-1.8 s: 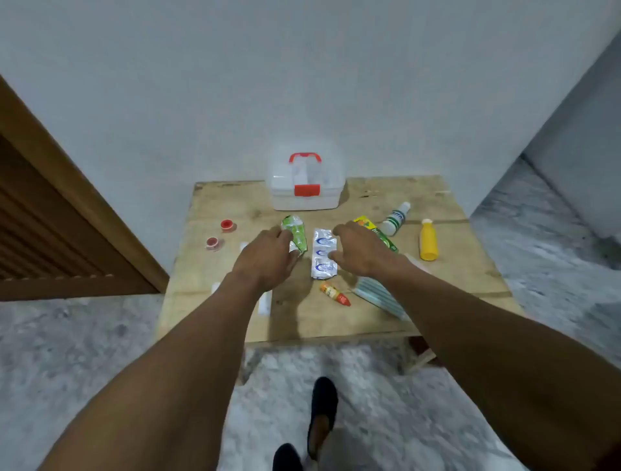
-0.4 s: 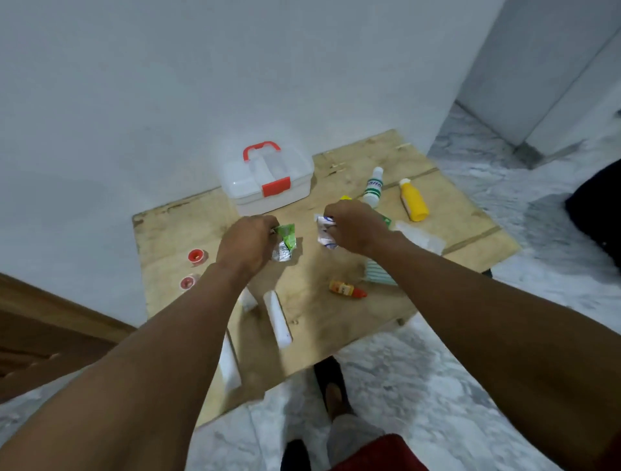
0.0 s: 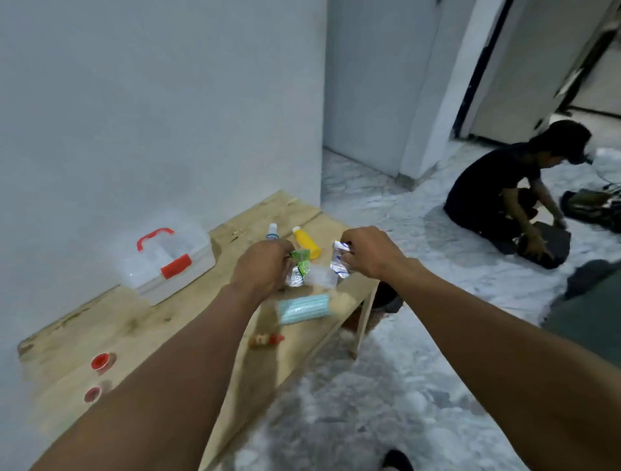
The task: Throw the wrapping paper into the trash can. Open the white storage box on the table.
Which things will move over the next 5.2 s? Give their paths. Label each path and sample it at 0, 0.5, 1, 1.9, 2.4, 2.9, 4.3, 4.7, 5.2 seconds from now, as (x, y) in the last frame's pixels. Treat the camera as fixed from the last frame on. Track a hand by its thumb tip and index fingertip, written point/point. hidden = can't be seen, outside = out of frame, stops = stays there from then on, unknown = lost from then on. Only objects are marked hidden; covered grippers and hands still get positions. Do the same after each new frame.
green foil wrapper: (298, 267) (424, 239) (402, 226) (370, 298) (367, 301) (367, 301) hidden hidden hidden
white and blue foil wrapper: (340, 259) (471, 224) (443, 201) (382, 267) hidden hidden hidden hidden hidden
left hand: (291, 257)/(291, 256) (437, 220)/(430, 222) (413, 203)/(409, 206) (370, 274)/(370, 275) (385, 279)/(377, 276) (382, 162)/(370, 161) (272, 271)/(239, 276) (172, 281)/(148, 284) (152, 271)/(131, 259)
right hand: (346, 257)/(351, 253) (476, 223)/(486, 223) (446, 198)/(451, 196) (383, 262)/(379, 263) (390, 259)/(383, 257) (393, 155)/(388, 152) (299, 211)/(281, 191) (205, 239)/(200, 229) (184, 266)/(191, 275)

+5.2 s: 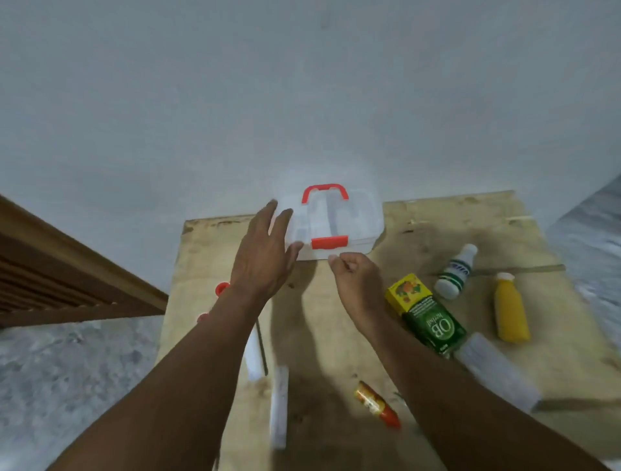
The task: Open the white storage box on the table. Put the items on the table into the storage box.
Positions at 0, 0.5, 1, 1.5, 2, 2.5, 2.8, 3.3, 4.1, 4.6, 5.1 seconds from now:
white storage box with red handle: (328, 222) (332, 224) (333, 224) (330, 223) (324, 240) (325, 245) (329, 243) (336, 240) (351, 234) stops
left hand: (297, 243)/(284, 215) (299, 239)/(291, 215) (302, 243)/(293, 217) (296, 237)/(293, 213) (299, 266)/(269, 226) (309, 266)/(281, 236) (310, 264)/(272, 235) (318, 267)/(281, 236) (352, 258)/(315, 221) (344, 258)/(295, 219) (343, 258)/(290, 224)
right hand: (331, 255)/(332, 266) (326, 237)/(326, 246) (331, 232)/(340, 234) (333, 234)/(342, 225) (335, 260)/(341, 259) (341, 227)/(346, 226) (363, 216)/(348, 191) (364, 130)/(389, 132) (384, 135)/(408, 126) (414, 228)/(435, 217) (422, 335)/(448, 307)

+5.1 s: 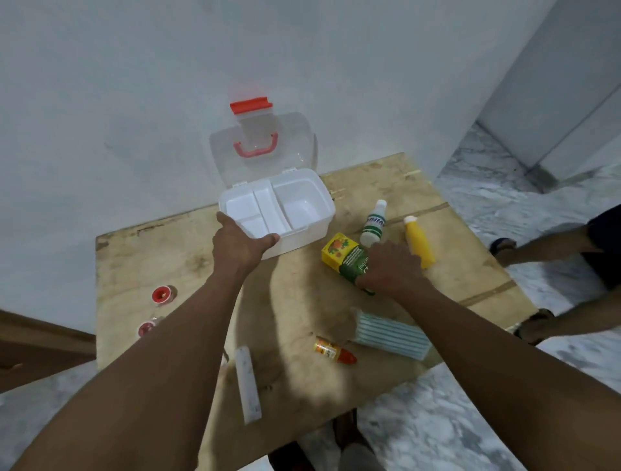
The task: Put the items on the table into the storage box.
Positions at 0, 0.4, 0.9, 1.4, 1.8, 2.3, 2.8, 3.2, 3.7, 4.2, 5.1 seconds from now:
green and yellow medicine carton: (351, 260) (378, 213) (319, 188) (289, 203) (283, 209) stops
pack of light blue face masks: (392, 335) (392, 335) (392, 335) (392, 335) (392, 335) (392, 335) (392, 335) (382, 328) (338, 212) (295, 218) (293, 224)
left hand: (276, 230)/(217, 211) (277, 233)/(222, 212) (282, 235)/(238, 201) (282, 231)/(234, 201) (280, 231)/(233, 202) (280, 235)/(232, 203) (279, 236)/(229, 208) (279, 237)/(226, 208) (280, 239)/(231, 206) (281, 233)/(239, 200) (277, 237)/(234, 205)
right hand: (358, 278)/(372, 251) (380, 233)/(396, 199) (328, 198)/(341, 168) (294, 214)/(295, 184) (279, 223)/(283, 204) (337, 194)/(338, 175) (380, 317)/(392, 291) (381, 341)/(382, 315) (339, 228)/(336, 197) (307, 211)/(302, 202) (332, 202)/(327, 194)

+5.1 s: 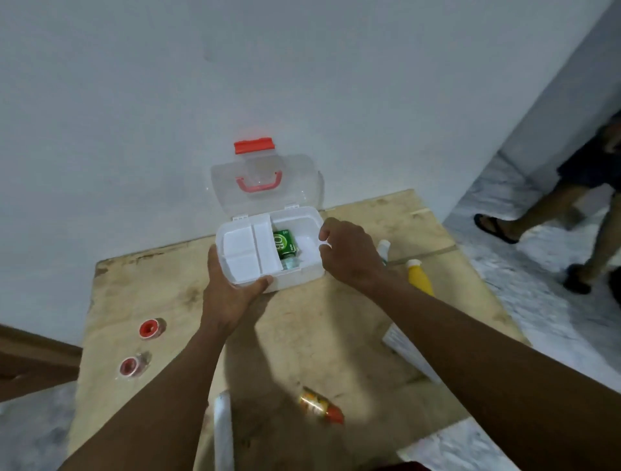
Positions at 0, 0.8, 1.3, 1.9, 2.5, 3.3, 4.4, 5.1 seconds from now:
flat translucent plastic pack: (411, 352) (417, 349) (385, 299) (318, 235) (287, 237) (279, 238) stops
white bottle with green label: (382, 253) (382, 253) (382, 253) (382, 253) (382, 253) (382, 253) (370, 276) (366, 263)
right hand: (329, 247)/(324, 238) (427, 380)/(441, 348) (400, 326)/(409, 294) (343, 244)/(341, 221) (302, 239)/(295, 226) (307, 230)/(312, 214) (367, 256)/(382, 235) (355, 259)/(365, 230)

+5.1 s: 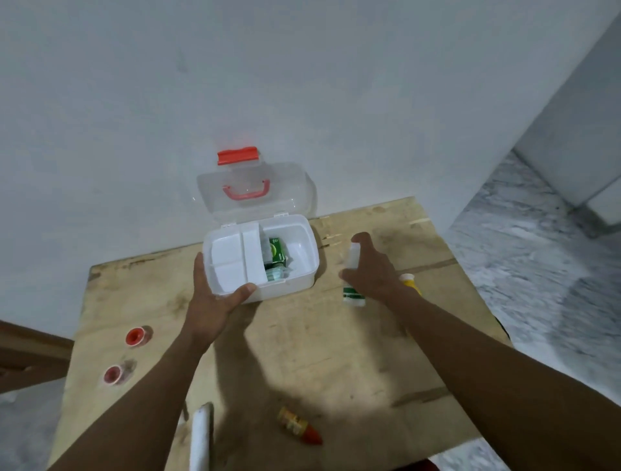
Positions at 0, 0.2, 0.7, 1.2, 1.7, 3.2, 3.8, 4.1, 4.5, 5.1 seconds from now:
white bottle with green label: (353, 276) (340, 242) (291, 223) (292, 239) (292, 238) (291, 233) stops
yellow bottle with white cap: (410, 288) (410, 288) hidden hidden hidden (395, 292) (288, 232) (287, 242) (296, 249) (296, 251)
right hand: (341, 272)/(353, 242) (329, 241)/(346, 204) (286, 234)/(292, 199) (294, 242)/(296, 218) (296, 246)/(296, 223) (379, 284)/(384, 257) (286, 236)/(295, 198) (286, 248)/(288, 219) (301, 256)/(299, 237) (299, 252)/(299, 231)

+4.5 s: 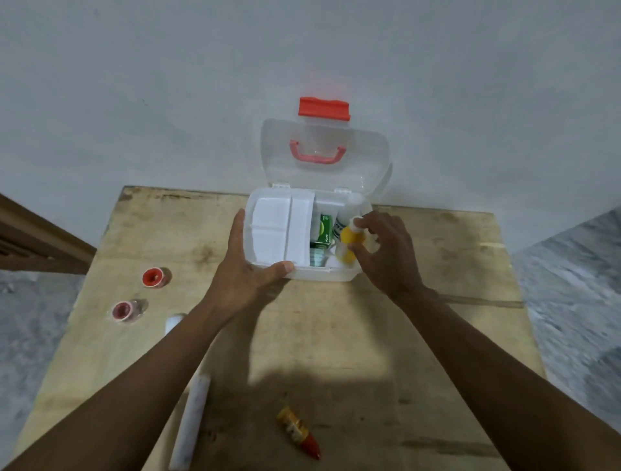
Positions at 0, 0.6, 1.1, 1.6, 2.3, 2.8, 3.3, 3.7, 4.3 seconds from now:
small orange bottle with red cap: (299, 432) (299, 432) (299, 432) (297, 428) (354, 272) (339, 245) (332, 248) stops
left hand: (292, 263)/(262, 214) (296, 262)/(255, 208) (293, 265)/(249, 209) (295, 265)/(247, 210) (296, 272)/(254, 212) (297, 265)/(257, 212) (295, 266)/(252, 212) (293, 265)/(251, 209) (296, 263)/(265, 213)
right hand: (353, 249)/(357, 227) (354, 245)/(361, 221) (315, 347)/(327, 319) (291, 455)/(311, 426) (352, 274)/(371, 258) (334, 240)/(342, 227) (341, 239)/(339, 239) (331, 249)/(344, 231) (330, 276)/(352, 203)

